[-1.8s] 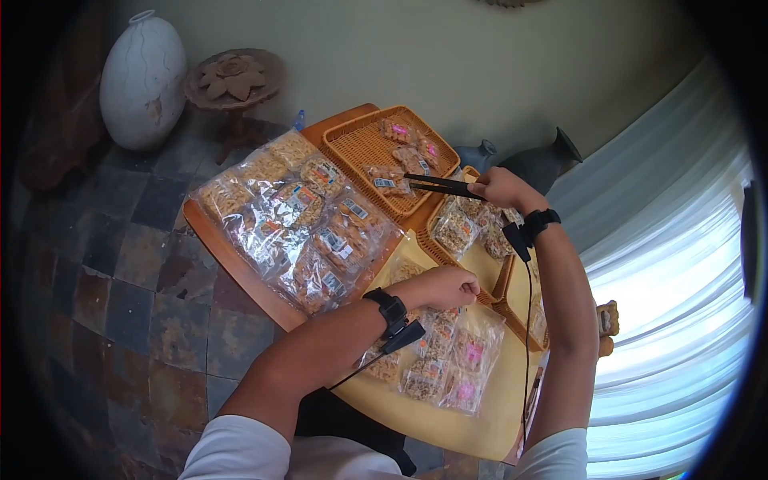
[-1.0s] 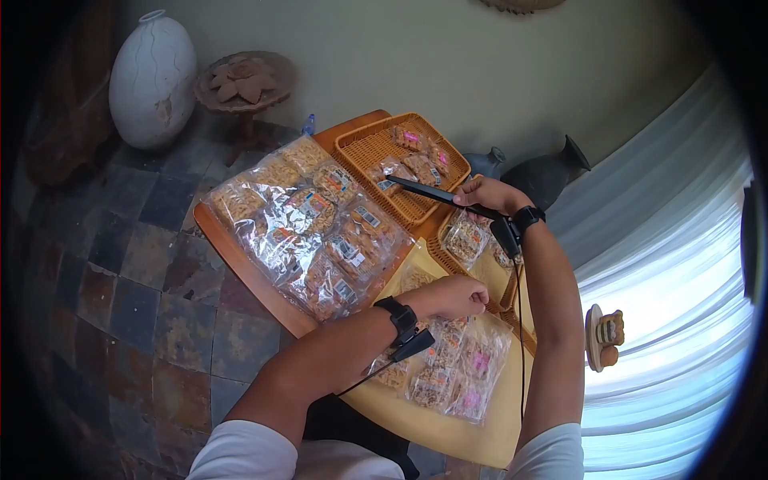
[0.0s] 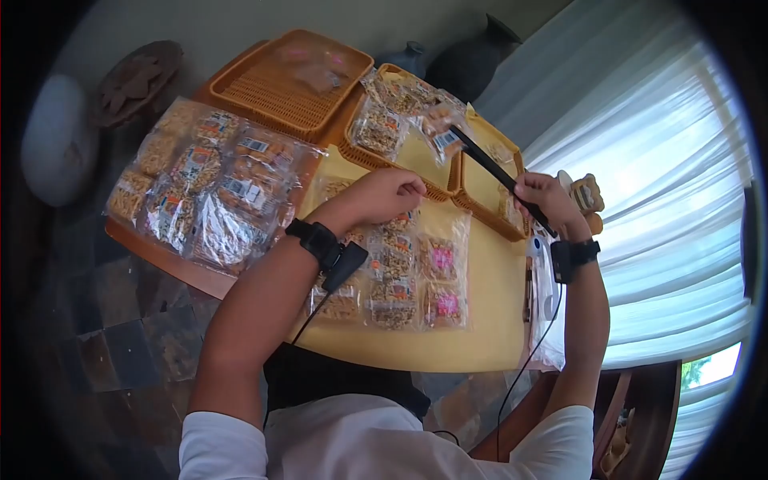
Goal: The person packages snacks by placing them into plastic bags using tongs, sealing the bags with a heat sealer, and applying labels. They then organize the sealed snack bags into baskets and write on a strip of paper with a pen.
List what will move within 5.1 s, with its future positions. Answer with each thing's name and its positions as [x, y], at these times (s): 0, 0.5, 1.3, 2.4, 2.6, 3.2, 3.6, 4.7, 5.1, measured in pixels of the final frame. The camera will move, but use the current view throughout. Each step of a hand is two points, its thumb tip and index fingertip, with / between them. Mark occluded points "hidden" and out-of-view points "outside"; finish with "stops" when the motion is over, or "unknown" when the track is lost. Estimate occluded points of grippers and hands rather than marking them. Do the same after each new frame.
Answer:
black tongs: [498, 172] [525, 297] [492, 299] [508, 258] [507, 265] [512, 268] [515, 257] [524, 263] [524, 263]
small snack packet with barcode: [445, 130] [492, 255] [436, 240] [436, 240] [436, 240] hidden hidden hidden hidden
white label strip roll: hidden [545, 271] [545, 271] [545, 271] [545, 271] [545, 271] [545, 271] [545, 249] [528, 265]
left hand: [420, 202]/[421, 198] [421, 201]/[421, 196] [419, 199]/[421, 194] [452, 258]/[467, 232] [454, 289]/[470, 253] [452, 294]/[468, 251] [454, 288]/[464, 243] [466, 275]/[475, 235] [472, 274]/[484, 236]
right hand: [513, 186]/[517, 197] [534, 309]/[533, 316] [504, 308]/[502, 321] [516, 274]/[519, 269] [517, 278]/[519, 272] [520, 282]/[522, 273] [515, 272]/[523, 262] [572, 273]/[572, 271] [551, 296]/[553, 292]

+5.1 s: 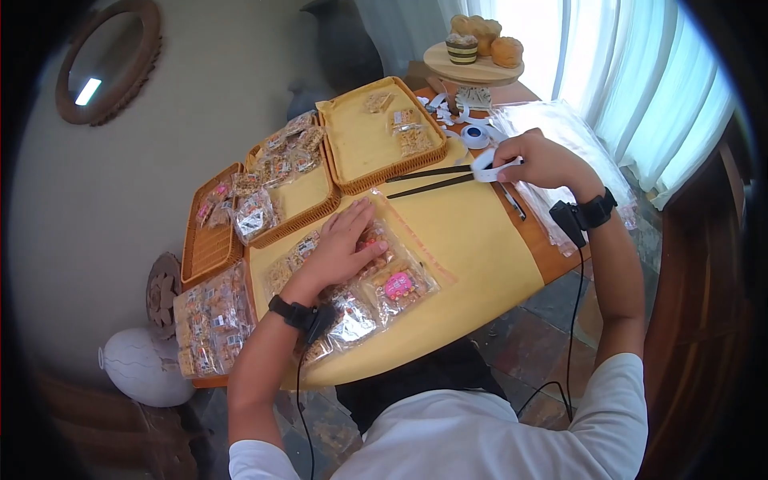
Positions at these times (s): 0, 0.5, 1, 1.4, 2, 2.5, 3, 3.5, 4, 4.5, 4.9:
white label strip roll: [484, 160] [414, 188] [406, 191] [400, 189] [406, 176] [420, 176] [431, 176] [431, 177] [405, 169] [399, 172] [396, 170]
left hand: [384, 246]/[374, 203] [377, 217]/[389, 222] [358, 212]/[371, 212] [362, 219]/[371, 222] [366, 224]/[369, 224] [368, 224]/[370, 226] [369, 231]/[370, 224] [369, 233]/[369, 226] [351, 212]/[356, 213] stops
right hand: [506, 179]/[507, 171] [435, 166]/[438, 166] [393, 187]/[394, 174] [390, 208]/[385, 200] [385, 213]/[380, 203] [377, 221]/[374, 214] [377, 225]/[374, 217] [377, 223]/[374, 218] [380, 226]/[377, 223] [384, 259]/[376, 255] [385, 247]/[372, 243]

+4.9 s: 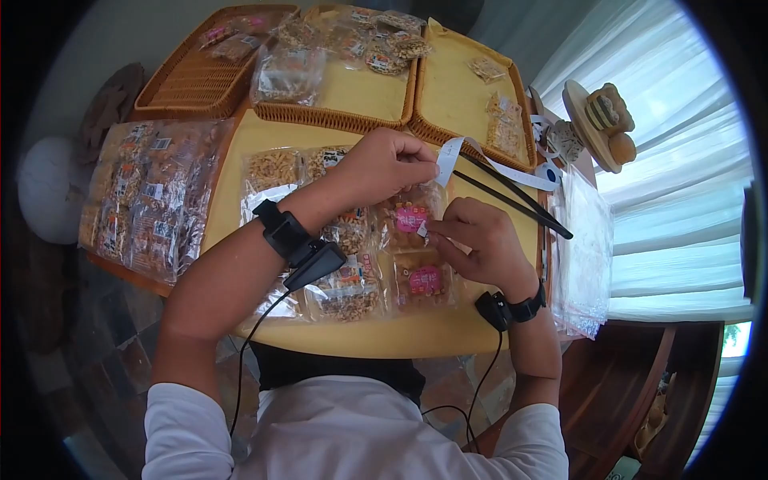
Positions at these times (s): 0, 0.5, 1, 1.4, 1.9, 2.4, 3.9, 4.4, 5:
clear bag filled with snack packets: [350, 235] [350, 235] [354, 231] [351, 234] [351, 232] [373, 254] [366, 255] [366, 263] [366, 264]
white label strip roll: [486, 156] [512, 176] [577, 233] [562, 197] stops
small white label sticker: [424, 229] [424, 227] [424, 227] [424, 227] [424, 227] [443, 239] [428, 222] [435, 232] [434, 233]
left hand: [435, 171]/[432, 177] [439, 191]/[441, 189] [425, 176]/[425, 151] [434, 168]/[441, 144] [445, 162]/[435, 152] [451, 173]/[444, 171] [423, 132]/[425, 129] [433, 148]/[430, 155] [429, 148]/[425, 156]
right hand: [446, 235]/[439, 222] [492, 205]/[487, 179] [596, 275]/[591, 279] [531, 296]/[534, 301] [463, 301]/[470, 304] [491, 306]/[494, 309] [492, 285]/[496, 286] [493, 297]/[497, 298] [486, 311]/[491, 304]

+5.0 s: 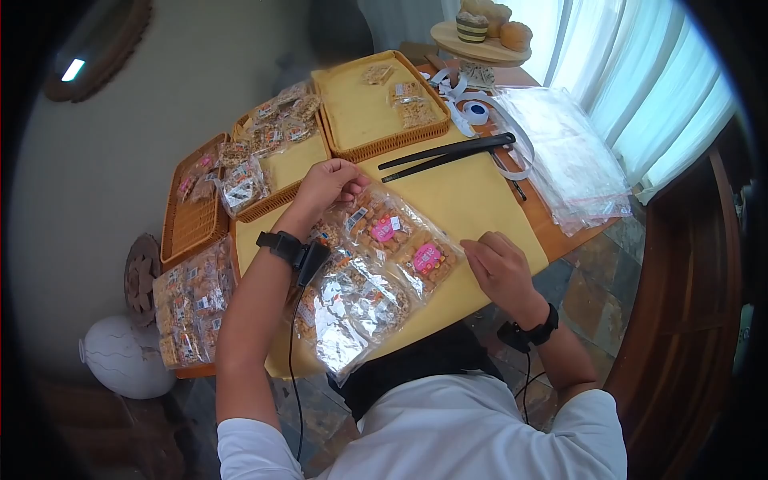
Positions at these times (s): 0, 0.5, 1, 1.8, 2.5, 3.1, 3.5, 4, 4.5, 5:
small snack packet with barcode: [360, 216] [361, 216] hidden hidden [351, 220] [338, 229] [315, 241] [211, 263] [238, 248] [216, 258]
clear bag filled with snack packets: [370, 276] [372, 276] [376, 279] [373, 280] [355, 281] [331, 294] [307, 303] [215, 331] [243, 318] [218, 329]
small white label sticker: [395, 223] [397, 223] [399, 227] [397, 228] [396, 228] [389, 223] [385, 220] [278, 231] [318, 212] [301, 212]
left hand: [355, 168]/[358, 175] [367, 178]/[361, 177] [415, 217]/[430, 193] [381, 226]/[402, 216] [304, 246]/[310, 221] [280, 315]/[282, 323] [253, 315]/[259, 326] [173, 332]/[186, 342] [196, 316]/[210, 320] [171, 321]/[186, 324]
right hand: [471, 255]/[469, 246] [474, 249]/[471, 244] [475, 249]/[472, 242] [465, 270]/[462, 259] [427, 191]/[441, 199] [392, 202]/[407, 205] [377, 195]/[399, 198] [268, 203]/[296, 203] [313, 175]/[342, 174] [299, 173]/[329, 170]

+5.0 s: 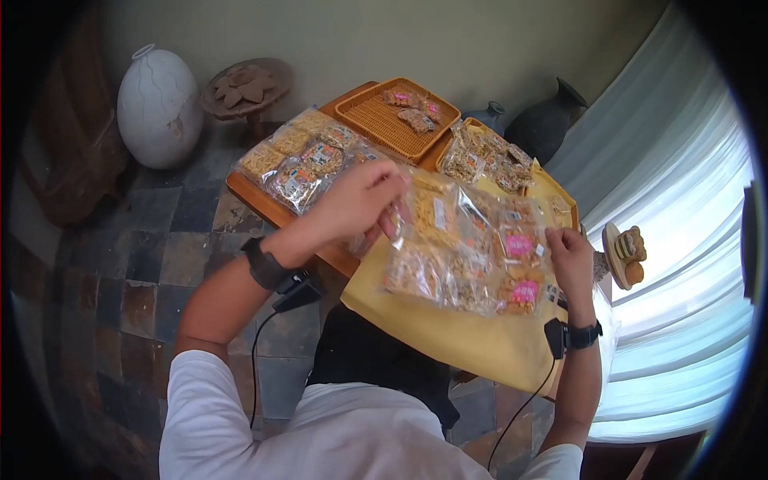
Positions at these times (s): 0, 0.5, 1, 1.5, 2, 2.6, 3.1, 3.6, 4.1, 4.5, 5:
clear bag filled with snack packets: [466, 244] [332, 156] [329, 173] [332, 176] [344, 175] stops
white label strip roll: [579, 294] [579, 294] [579, 294] [579, 294] [579, 294] [579, 283] [574, 283] [572, 286] [581, 284] [580, 284] [589, 307]
left hand: [404, 178]/[402, 194] [286, 94]/[276, 108] [292, 110]/[281, 112] [362, 166]/[363, 133] [419, 219]/[438, 176] [508, 274]/[510, 255] [502, 268]/[504, 255] [500, 271]/[501, 258] stops
right hand: [549, 230]/[553, 245] [415, 147]/[417, 164] [396, 181]/[390, 197] [400, 189]/[395, 207] [501, 258]/[506, 253] [569, 290]/[574, 300] [569, 288]/[578, 284] [569, 290]/[571, 296] [587, 275]/[589, 282] [593, 259]/[594, 262] [594, 331]/[597, 336]

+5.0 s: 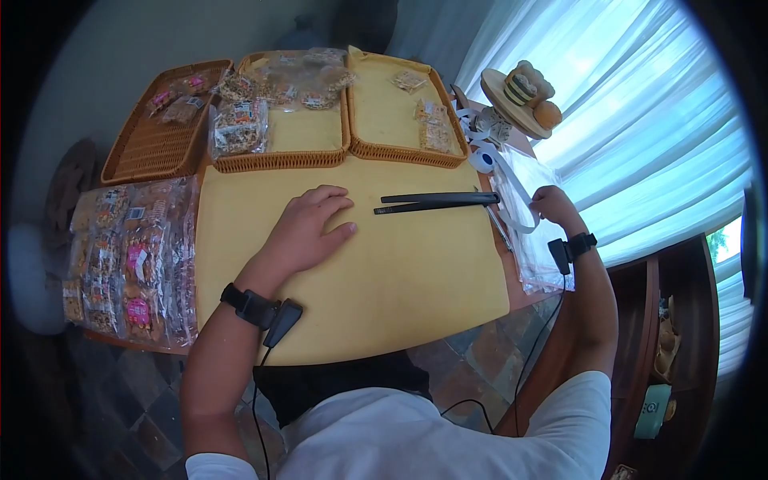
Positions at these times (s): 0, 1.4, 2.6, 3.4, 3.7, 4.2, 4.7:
empty clear plastic bag: hidden [544, 229] [396, 211] [317, 255] [325, 260] [330, 272] [324, 278]
right hand: [530, 204]/[536, 206] [576, 260]/[577, 258] [486, 143]/[467, 146] [372, 377]/[366, 369] [382, 363]/[377, 355] [443, 326]/[433, 317] [432, 307]/[419, 297]

